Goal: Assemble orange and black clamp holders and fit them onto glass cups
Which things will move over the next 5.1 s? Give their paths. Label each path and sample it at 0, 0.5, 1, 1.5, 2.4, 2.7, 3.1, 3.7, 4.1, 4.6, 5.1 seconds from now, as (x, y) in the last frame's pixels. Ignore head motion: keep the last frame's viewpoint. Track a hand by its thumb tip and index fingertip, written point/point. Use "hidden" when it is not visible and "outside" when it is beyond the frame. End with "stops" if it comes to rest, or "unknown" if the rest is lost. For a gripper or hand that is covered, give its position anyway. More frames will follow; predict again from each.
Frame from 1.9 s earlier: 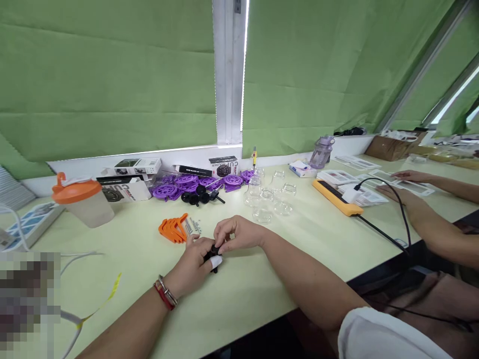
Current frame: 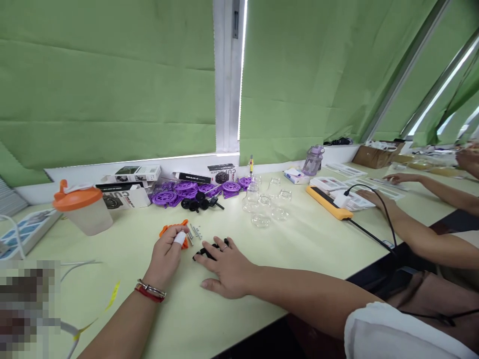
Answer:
bunch of black plastic handles: (211, 249) (228, 220) (230, 217) (228, 218) stops
black round cap with metal rod: (214, 201) (214, 201) (214, 201) (214, 201) (214, 201) (214, 201) (212, 203) (212, 202) (191, 229) (181, 238) (162, 237)
left hand: (183, 235)/(189, 231) (173, 231)/(179, 228) (146, 246)/(149, 238) (154, 240)/(152, 231) (152, 241)/(152, 232) (141, 239)/(143, 233) (139, 231)/(144, 232) (140, 228)/(145, 231) (169, 222)/(173, 221) (195, 233)/(193, 232) (163, 222)/(166, 231)
right hand: (202, 288)/(195, 256) (217, 238)/(216, 220) (218, 233)/(217, 215) (218, 233)/(217, 216) (218, 233)/(218, 214) (221, 225)/(221, 209) (220, 206)/(221, 207) (219, 207)/(219, 210) (199, 236)/(200, 239) (189, 252)/(191, 251) (195, 242)/(192, 243)

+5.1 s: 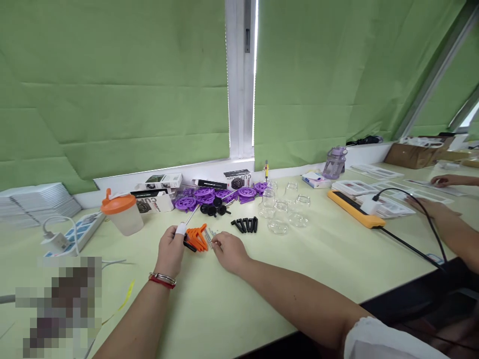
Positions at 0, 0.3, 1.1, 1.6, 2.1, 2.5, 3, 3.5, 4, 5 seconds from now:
black round cap with metal rod: (185, 238) (180, 236) (187, 239) (200, 241) (207, 251) (189, 239) (187, 238) (188, 239) (218, 254) (220, 253)
orange clamp lever: hidden (200, 231) (228, 217) (219, 235) (216, 244) (197, 231) (195, 229) (196, 231) (228, 249) (218, 247)
small metal pin: hidden hidden hidden hidden hidden hidden (212, 243) (220, 237) (223, 230) (216, 241)
left hand: (186, 224)/(189, 233) (183, 224)/(185, 230) (199, 229)/(197, 230) (218, 244)/(209, 231) (211, 236)/(213, 235) (186, 226)/(190, 227) (182, 225)/(187, 228) (183, 225)/(188, 229) (217, 233)/(224, 242) (217, 233)/(223, 243)
right hand: (214, 244)/(211, 245) (204, 236)/(207, 240) (231, 219)/(232, 225) (225, 237)/(227, 243) (219, 245)/(223, 249) (212, 250)/(215, 246) (214, 247)/(215, 250) (222, 240)/(223, 239) (224, 223)/(223, 223) (218, 242)/(216, 245)

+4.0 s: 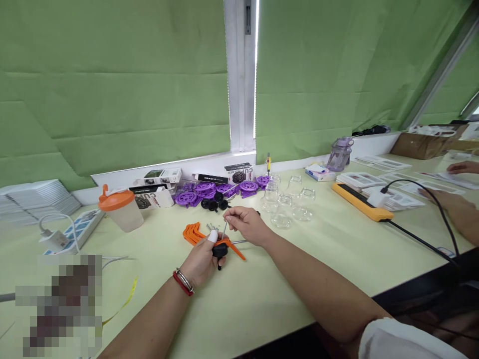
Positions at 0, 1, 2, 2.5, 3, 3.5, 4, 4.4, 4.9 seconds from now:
black round cap with metal rod: (220, 250) (223, 250) (223, 256) (206, 237) (202, 236) stops
orange clamp lever: (231, 245) (220, 244) (211, 231) (207, 225) (200, 224) (199, 222) (202, 224) stops
black plastic handle: hidden hidden (260, 218) (257, 214) (256, 210) (222, 237) stops
small metal pin: (225, 226) (218, 238) hidden hidden hidden hidden hidden hidden hidden
left hand: (219, 229)/(226, 238) (219, 229)/(225, 239) (233, 253)/(236, 235) (213, 229)/(212, 226) (205, 225)/(205, 227) (203, 224)/(202, 226) (206, 226)/(205, 228) (213, 230)/(208, 227) (216, 240)/(207, 228)
right hand: (226, 219)/(225, 219) (220, 238)/(218, 242) (225, 258)/(213, 257) (259, 220)/(257, 212) (259, 219)/(257, 214) (229, 240)/(223, 238) stops

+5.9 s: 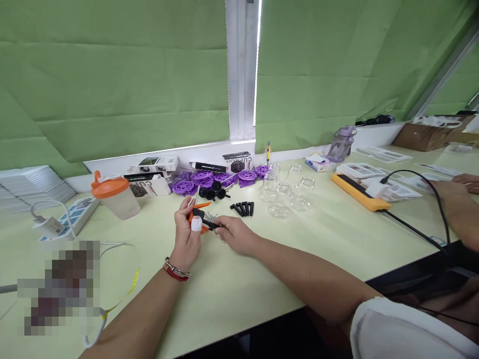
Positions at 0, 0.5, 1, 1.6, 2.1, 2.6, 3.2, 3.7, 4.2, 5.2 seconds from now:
black round cap with metal rod: (198, 214) (197, 210) (204, 210) (204, 212) (205, 214) (201, 220) (206, 244) (210, 248) stops
orange clamp lever: (201, 206) (194, 208) hidden hidden hidden hidden (188, 260) (192, 260) stops
black plastic handle: (212, 225) (209, 227) (216, 234) (216, 235) (216, 236) (211, 234) (202, 235) (206, 236) stops
small metal pin: hidden hidden hidden hidden hidden hidden (215, 225) (217, 225) (216, 223) (211, 235)
left hand: (202, 217)/(194, 206) (223, 239)/(193, 196) (223, 245)/(201, 197) (223, 246)/(204, 199) (225, 243)/(208, 199) (219, 241)/(199, 199) (205, 225)/(212, 225) (210, 222)/(219, 229) (211, 227)/(219, 231) (213, 229)/(214, 237)
right hand: (217, 230)/(212, 231) (212, 232)/(213, 236) (212, 231)/(213, 237) (211, 232)/(212, 238) (211, 230)/(212, 238) (220, 212)/(219, 219) (221, 226)/(216, 228) (222, 224)/(220, 228) (219, 225)/(216, 224) (211, 246)/(213, 238)

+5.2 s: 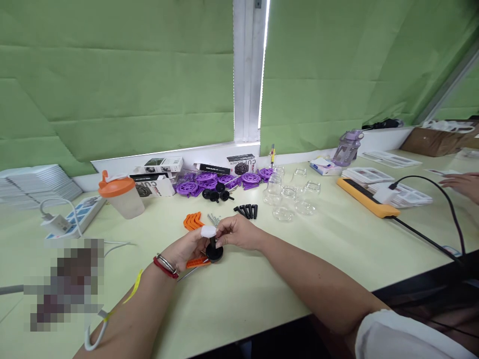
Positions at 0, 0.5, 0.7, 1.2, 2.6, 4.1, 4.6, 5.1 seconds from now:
left hand: (217, 231)/(218, 239) (218, 232)/(219, 241) (219, 233)/(220, 241) (218, 234)/(219, 240) (217, 234)/(209, 243) unknown

